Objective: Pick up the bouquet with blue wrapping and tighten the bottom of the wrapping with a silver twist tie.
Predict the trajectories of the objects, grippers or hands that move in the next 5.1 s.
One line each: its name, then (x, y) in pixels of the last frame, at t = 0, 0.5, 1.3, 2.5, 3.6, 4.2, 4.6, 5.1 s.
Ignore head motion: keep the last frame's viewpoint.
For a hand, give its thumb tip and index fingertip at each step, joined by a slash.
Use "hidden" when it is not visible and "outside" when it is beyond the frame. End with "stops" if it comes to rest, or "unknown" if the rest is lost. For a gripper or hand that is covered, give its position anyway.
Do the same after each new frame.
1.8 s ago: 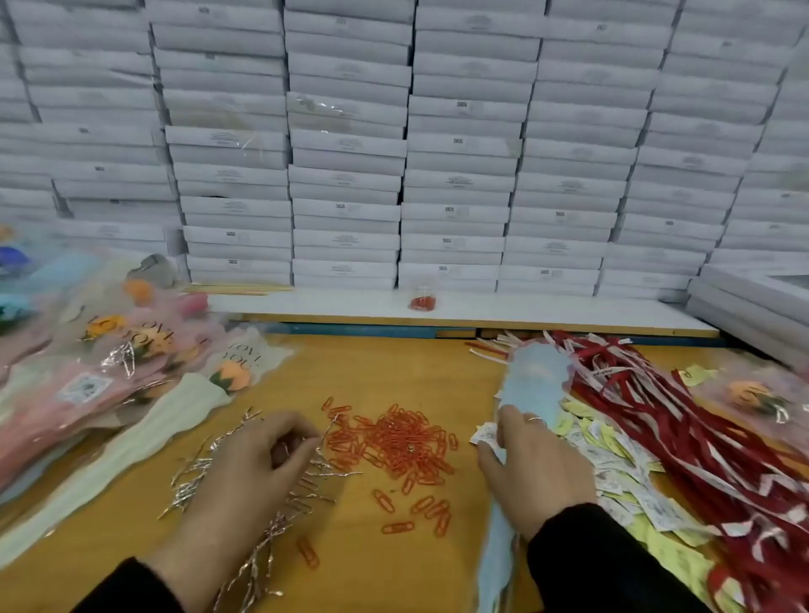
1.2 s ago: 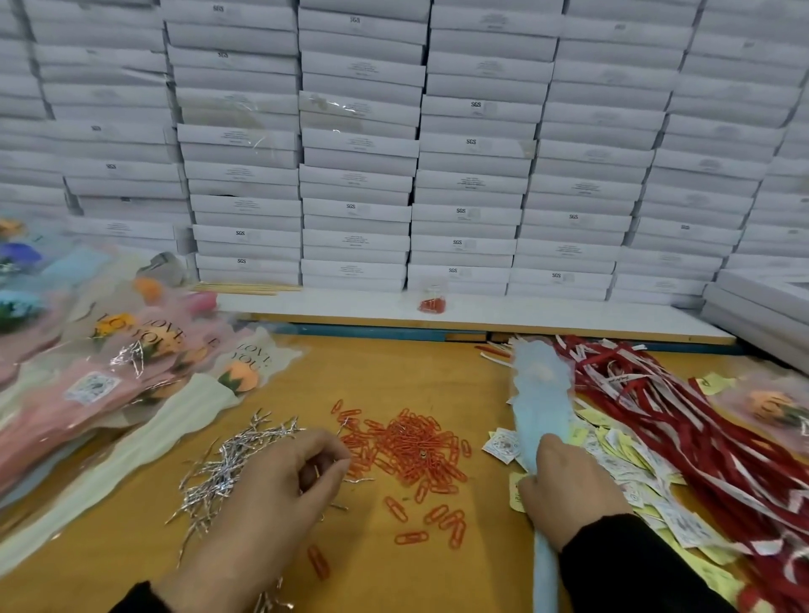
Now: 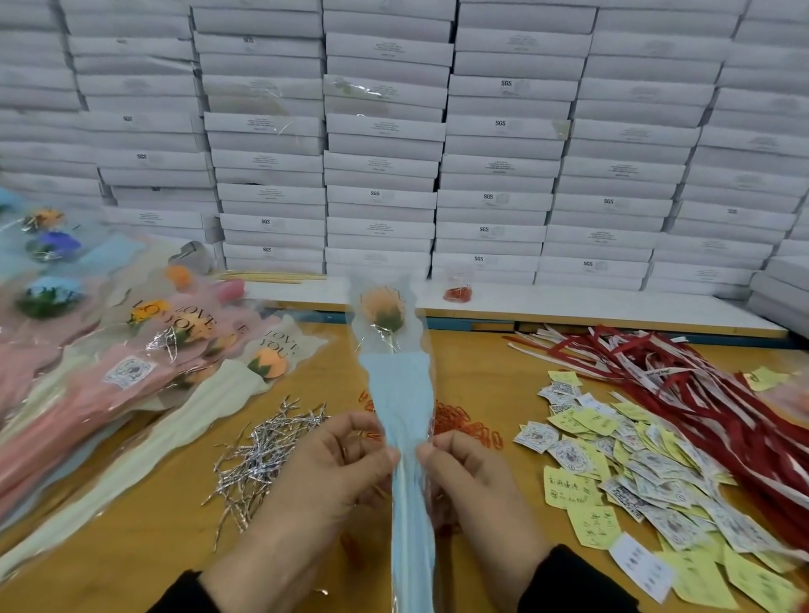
orange flower bouquet in blue wrapping: (407, 436) (425, 443) (430, 457) (427, 460) (414, 453) (419, 455) (419, 450) (423, 448)
left hand: (402, 457)/(396, 433) (408, 465)/(414, 460) (408, 471)/(419, 460) (431, 479)/(420, 472) (413, 461)/(406, 465) (424, 470)/(420, 477) (429, 473)/(405, 463) (429, 467)/(428, 470)
right hand: (407, 450)/(406, 466) (416, 455)/(415, 451) (419, 465)/(418, 447) (410, 472)/(409, 453) (415, 470)/(419, 471) (417, 472)/(423, 478) (417, 467)/(425, 471) (418, 466)/(425, 470)

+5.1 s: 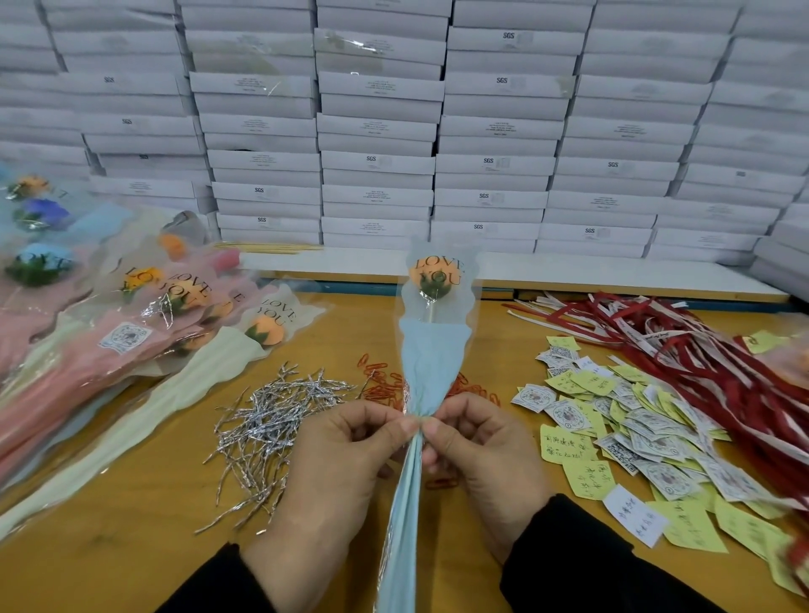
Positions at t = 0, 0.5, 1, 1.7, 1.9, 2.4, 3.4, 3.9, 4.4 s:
orange flower bouquet in blue wrapping: (421, 404) (418, 411) (373, 392) (326, 360) (330, 363) (360, 382) (413, 401) stops
silver twist tie: hidden hidden hidden hidden (350, 457) (448, 384) (400, 414) (408, 414) (413, 415)
left hand: (427, 422)/(426, 425) (427, 438)/(414, 435) (380, 405)/(369, 400) (332, 361)/(322, 368) (336, 365)/(325, 371) (367, 386)/(360, 374) (403, 398)/(410, 401) (398, 395)/(418, 395) (410, 408)/(417, 414)
right hand: (416, 423)/(423, 426) (410, 428)/(425, 432) (409, 422)/(400, 428) (346, 439)/(347, 421) (367, 430)/(364, 429) (469, 394)/(450, 389) (410, 423)/(416, 431) (407, 426)/(405, 411) (409, 425)/(408, 402)

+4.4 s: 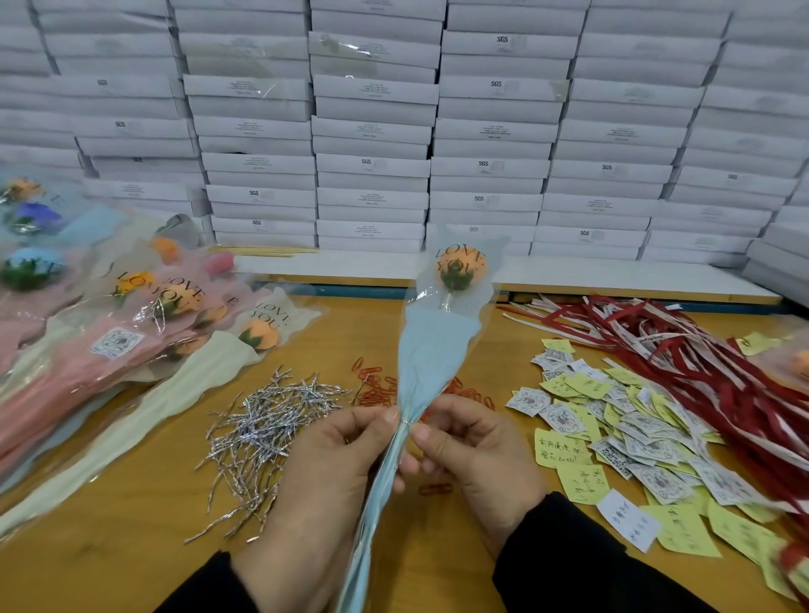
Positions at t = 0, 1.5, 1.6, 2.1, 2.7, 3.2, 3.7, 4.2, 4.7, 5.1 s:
left hand: (402, 413)/(410, 419) (413, 414)/(433, 421) (413, 413)/(431, 424) (398, 409)/(413, 411) (407, 411)/(424, 424) (427, 418)/(443, 419) (412, 413)/(430, 413) (421, 421)/(433, 424) (405, 406)/(421, 425) (416, 422)/(432, 434)
right hand: (402, 430)/(400, 407) (408, 436)/(414, 433) (403, 433)/(413, 434) (418, 429)/(410, 416) (425, 416)/(419, 427) (408, 426)/(412, 428) (407, 432)/(401, 434) (405, 433)/(407, 457) (390, 442)/(409, 498) (404, 410)/(409, 447)

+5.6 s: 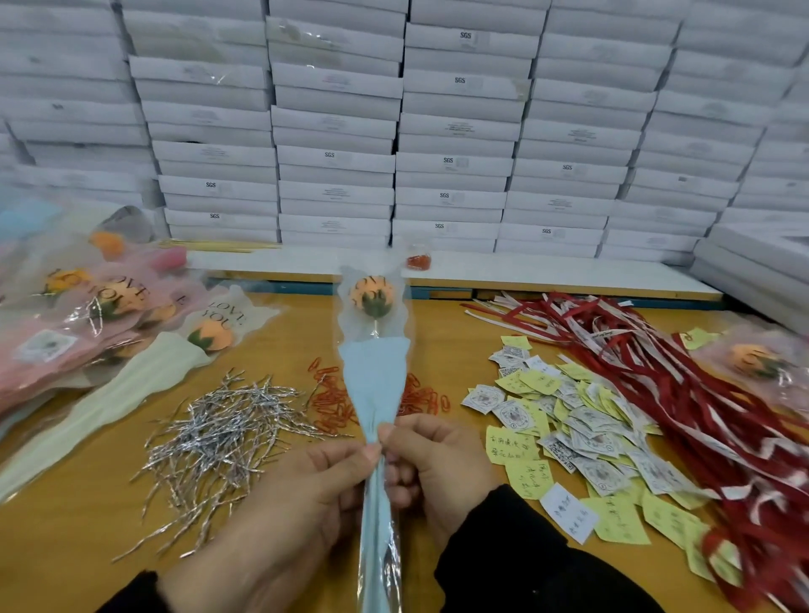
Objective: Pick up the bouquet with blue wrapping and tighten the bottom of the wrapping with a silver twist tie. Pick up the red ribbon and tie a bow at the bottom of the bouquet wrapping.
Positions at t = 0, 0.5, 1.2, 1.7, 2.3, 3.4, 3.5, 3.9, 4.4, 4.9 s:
red ribbon: hidden hidden hidden (706, 412) (722, 354) (597, 497) (589, 500) (588, 503) (363, 436) (352, 430)
left hand: (387, 456)/(410, 476) (377, 463)/(395, 471) (376, 448)/(393, 449) (374, 443)/(393, 449) (376, 443)/(394, 446) (383, 454)/(386, 416) (382, 452)/(387, 418) (383, 439)/(383, 409) (329, 412)/(327, 393) (292, 383)/(249, 347)
right hand: (371, 430)/(381, 446) (380, 415)/(374, 438) (692, 378)/(704, 381) (687, 422)/(722, 437) (745, 360)/(751, 372) (383, 432)/(368, 452) (382, 422)/(361, 447) (380, 417)/(386, 449) (377, 421)/(393, 464) (383, 421)/(399, 461)

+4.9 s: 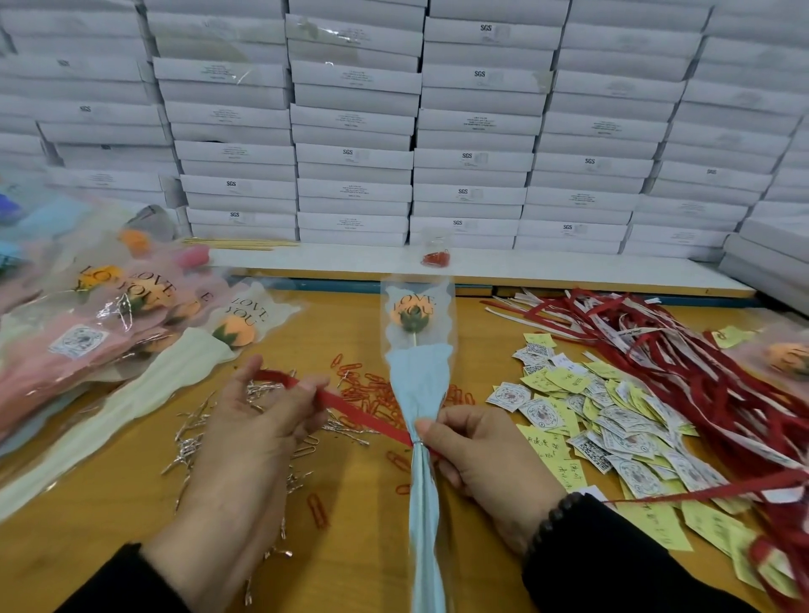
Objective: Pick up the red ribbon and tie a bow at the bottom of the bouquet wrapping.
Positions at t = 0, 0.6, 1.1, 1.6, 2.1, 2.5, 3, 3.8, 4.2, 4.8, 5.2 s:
orange flower bouquet in blue wrapping: (420, 427) (414, 419) (406, 434) (402, 442) (393, 458) (393, 459) (397, 459) (398, 455) stops
red ribbon: (379, 426) (374, 424) (386, 426) (398, 430) (396, 445) (423, 490) (426, 491) (381, 429) (389, 438) (408, 447) (402, 451)
left hand: (319, 378)/(275, 342) (410, 420)/(416, 467) (396, 414)/(401, 427) (412, 434)/(412, 456) (410, 448)/(407, 477) (411, 450)/(412, 475) (408, 452)/(406, 378) (396, 439)/(407, 345) (396, 448)/(412, 364) (403, 436)/(404, 457) (396, 432)/(391, 458)
right hand: (410, 418)/(428, 458) (408, 408)/(416, 443) (396, 423)/(414, 464) (400, 436)/(411, 479) (403, 469)/(402, 469) (478, 397)/(486, 399) (475, 424)/(484, 439) (379, 435)/(372, 439) (386, 424)/(391, 451) (399, 414)/(410, 418) (409, 445)/(385, 425)

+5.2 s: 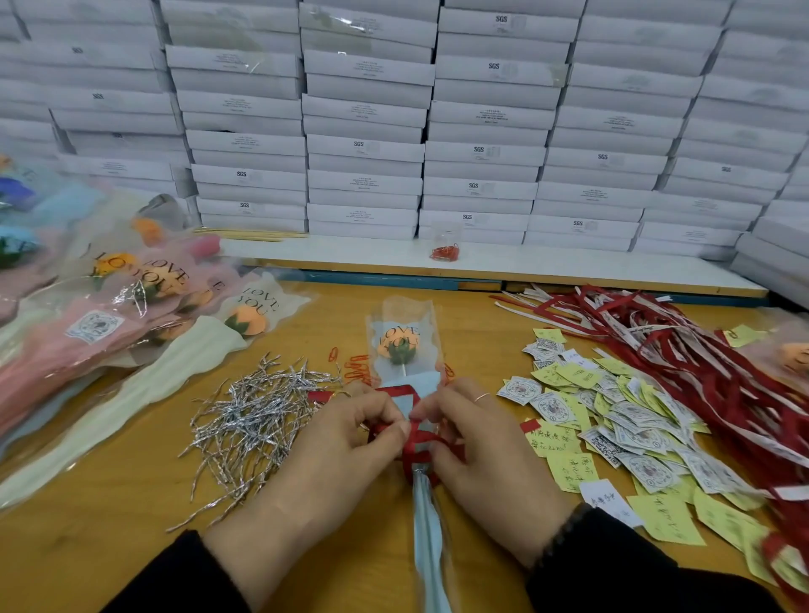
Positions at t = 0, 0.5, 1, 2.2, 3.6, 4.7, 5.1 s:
orange flower bouquet in blue wrapping: (415, 439) (417, 436) (410, 432) (407, 427) (411, 422) (413, 421) (398, 430)
red ribbon: (416, 440) (418, 441) (422, 438) (407, 436) (411, 428) (411, 426) (396, 438)
left hand: (410, 421)/(406, 447) (412, 418)/(406, 441) (410, 415)/(404, 443) (349, 385)/(333, 408) (393, 426)/(390, 433) (364, 389)/(371, 393) (372, 382)/(385, 369)
right hand: (423, 435)/(399, 414) (416, 437)/(433, 454) (432, 447)/(429, 413) (452, 423)/(475, 445) (418, 415)/(425, 428) (425, 431)/(442, 449) (407, 444)/(413, 456)

